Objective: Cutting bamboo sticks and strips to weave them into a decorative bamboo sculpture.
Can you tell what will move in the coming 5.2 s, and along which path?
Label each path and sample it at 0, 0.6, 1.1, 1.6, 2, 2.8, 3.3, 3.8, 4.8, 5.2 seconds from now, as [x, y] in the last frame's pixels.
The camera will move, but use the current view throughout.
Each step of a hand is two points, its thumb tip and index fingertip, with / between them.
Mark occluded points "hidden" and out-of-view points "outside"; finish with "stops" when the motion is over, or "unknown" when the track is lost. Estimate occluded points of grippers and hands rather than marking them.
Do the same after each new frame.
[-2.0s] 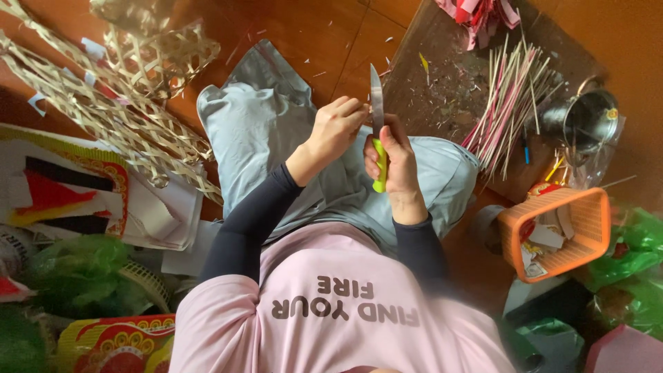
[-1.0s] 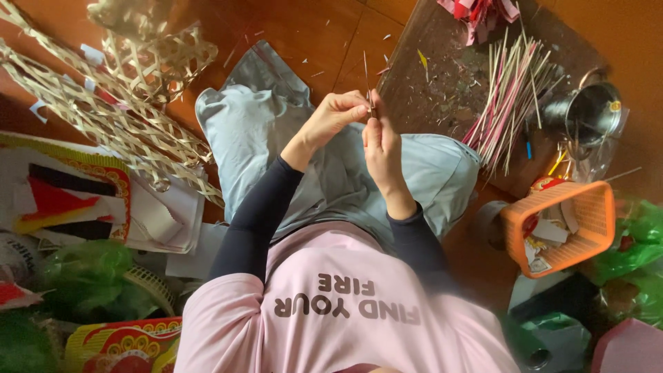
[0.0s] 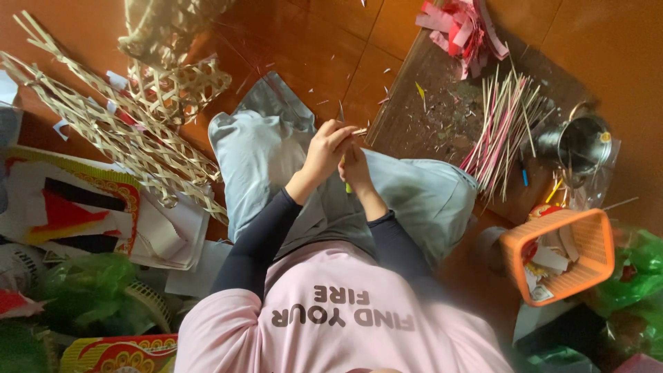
knife with green handle: [344, 145] [383, 144] [445, 172] hidden hidden hidden hidden hidden hidden [450, 285]
split red bamboo stick: [356, 132] [338, 112] [387, 186] [447, 172] hidden hidden hidden hidden hidden hidden
bundle of red and plain bamboo sticks: [501, 133] [501, 133] [501, 133] [501, 133] [501, 133] [506, 121] [509, 122] [506, 129] [592, 134] outside
left hand: [352, 140]/[353, 126] [339, 98]/[341, 106] [395, 177]/[390, 183] [455, 157]/[456, 159] [504, 155]/[508, 139] [519, 155]/[510, 159] [525, 154]/[508, 158] [522, 164]/[530, 145] [587, 178]/[585, 167] [496, 200]/[495, 196]
right hand: [348, 141]/[338, 148] [373, 139]/[365, 141] [437, 161]/[437, 166] [460, 266]/[473, 261] [528, 159]/[524, 161] [516, 161]/[525, 167] [506, 152]/[510, 147] [518, 147]/[537, 139] [541, 217]/[550, 202] outside

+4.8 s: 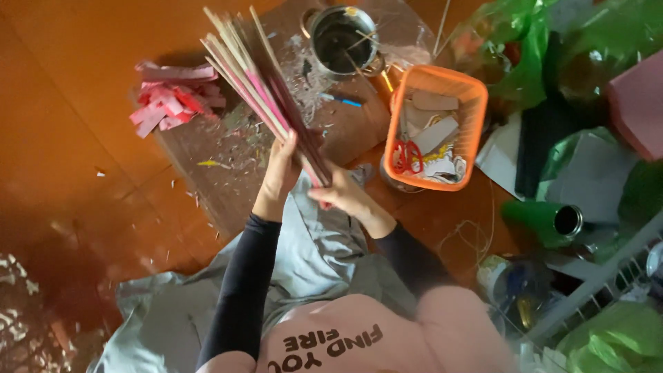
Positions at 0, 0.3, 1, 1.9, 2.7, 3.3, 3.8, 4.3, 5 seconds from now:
bundle of red and plain bamboo sticks: [269, 102] [438, 16] hidden outside outside outside outside outside hidden
bunch of pink and red paper strips: [176, 96] [176, 96] [176, 96] [154, 107] [186, 144] [338, 34] outside stops
left hand: [293, 134]/[298, 117] [324, 177]/[323, 175] [315, 173]/[315, 174] [260, 192]/[246, 173] [266, 178]/[254, 164] [263, 180]/[252, 162] [264, 181]/[252, 164] [261, 194]/[252, 176] [252, 317]/[246, 311]
right hand: [312, 189]/[310, 167] [413, 67]/[416, 65] unknown

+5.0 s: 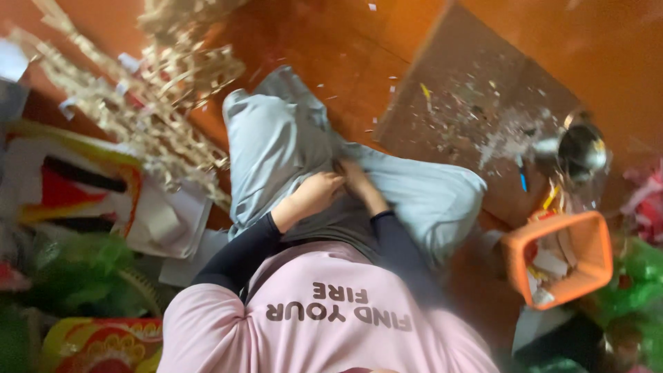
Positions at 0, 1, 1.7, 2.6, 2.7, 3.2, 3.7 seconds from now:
red-handled scissors: [530, 252] [530, 252] [530, 252] [530, 252] [530, 252] [561, 240] [492, 174]
woven bamboo horse frame: [192, 70] [192, 70] [192, 70] [361, 2] [387, 14] [406, 33] [473, 105]
left hand: [340, 192]/[342, 183] [288, 24]/[283, 3] [283, 8]/outside [408, 93]/[419, 57] [399, 87]/[405, 48] [332, 119]/[330, 87] [348, 140]/[362, 113]
right hand: [345, 161]/[345, 153] [350, 162]/[349, 156] [349, 154]/[350, 153] [488, 199]/[494, 193] [538, 230]/[541, 228] [569, 239]/[587, 241] [502, 177]/[480, 168]

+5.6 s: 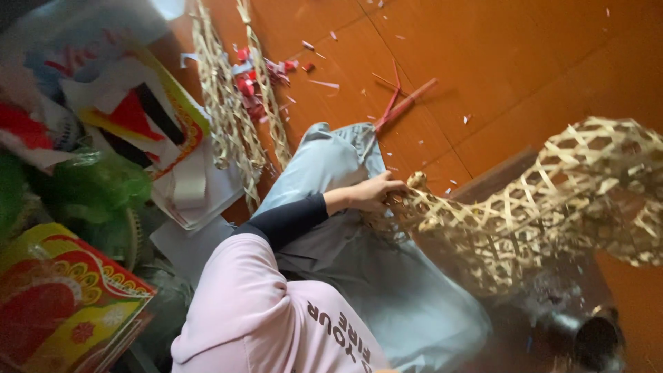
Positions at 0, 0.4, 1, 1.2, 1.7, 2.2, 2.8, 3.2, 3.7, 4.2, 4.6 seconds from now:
woven bamboo horse frame: [528, 202] [534, 203] [515, 194] [528, 159] [517, 187] [516, 199] [486, 100] [393, 19] [361, 16] stops
woven bamboo horse frame: [539, 259] [548, 250] [564, 251] [577, 208] [585, 230] [586, 228] [596, 276] [594, 267] [516, 162] [463, 140] [460, 135]
loose curled bamboo strip: hidden hidden hidden hidden hidden hidden hidden hidden hidden [421, 184] [442, 183]
left hand: [390, 211]/[410, 194] [395, 211]/[414, 192] [402, 215]/[418, 189] [407, 205]/[419, 178] [419, 190]/[430, 173] [418, 210]/[428, 195] [393, 125]/[403, 104] [360, 40]/[332, 11] [384, 98]/[385, 76] [374, 86]/[396, 64] [394, 119]/[409, 94]

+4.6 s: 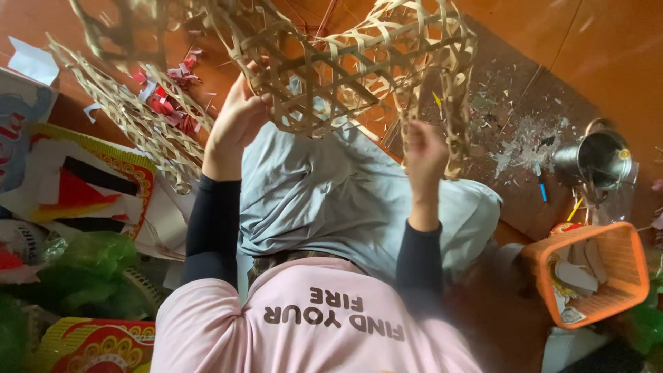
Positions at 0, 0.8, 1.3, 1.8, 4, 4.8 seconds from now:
woven bamboo horse frame: [347, 67] [328, 83] [133, 53] [176, 85] [413, 43] [406, 43]
loose curled bamboo strip: [363, 126] [404, 119] [512, 176] hidden [289, 41] [289, 41]
left hand: [269, 97]/[272, 58] [270, 117]/[266, 76] [172, 100]/[120, 66] [263, 111]/[214, 49] [399, 64]/[396, 19] [395, 26]/[399, 7]
right hand: [412, 127]/[416, 121] [438, 138]/[431, 140] [492, 171]/[486, 166] [343, 112]/[340, 101] unknown

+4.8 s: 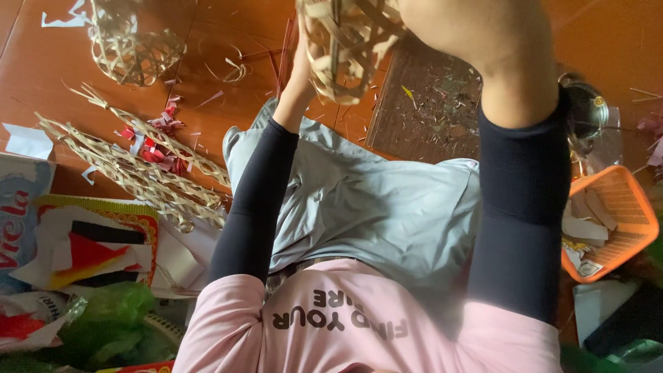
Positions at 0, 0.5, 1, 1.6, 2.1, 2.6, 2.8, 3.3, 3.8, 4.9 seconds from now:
woven bamboo horse frame: [347, 41] [305, 29] [249, 62] [363, 49] [263, 112] [273, 91] [359, 59] [370, 64] [396, 79] [264, 79]
left hand: [330, 28]/[332, 9] [282, 54]/[246, 9] [162, 111]/[154, 60] [242, 15]/outside [228, 49]/[223, 28] [243, 62]/[245, 40] [274, 71]/[278, 55] [322, 104]/[310, 71] [280, 105]/[243, 58] [229, 146]/[211, 124]

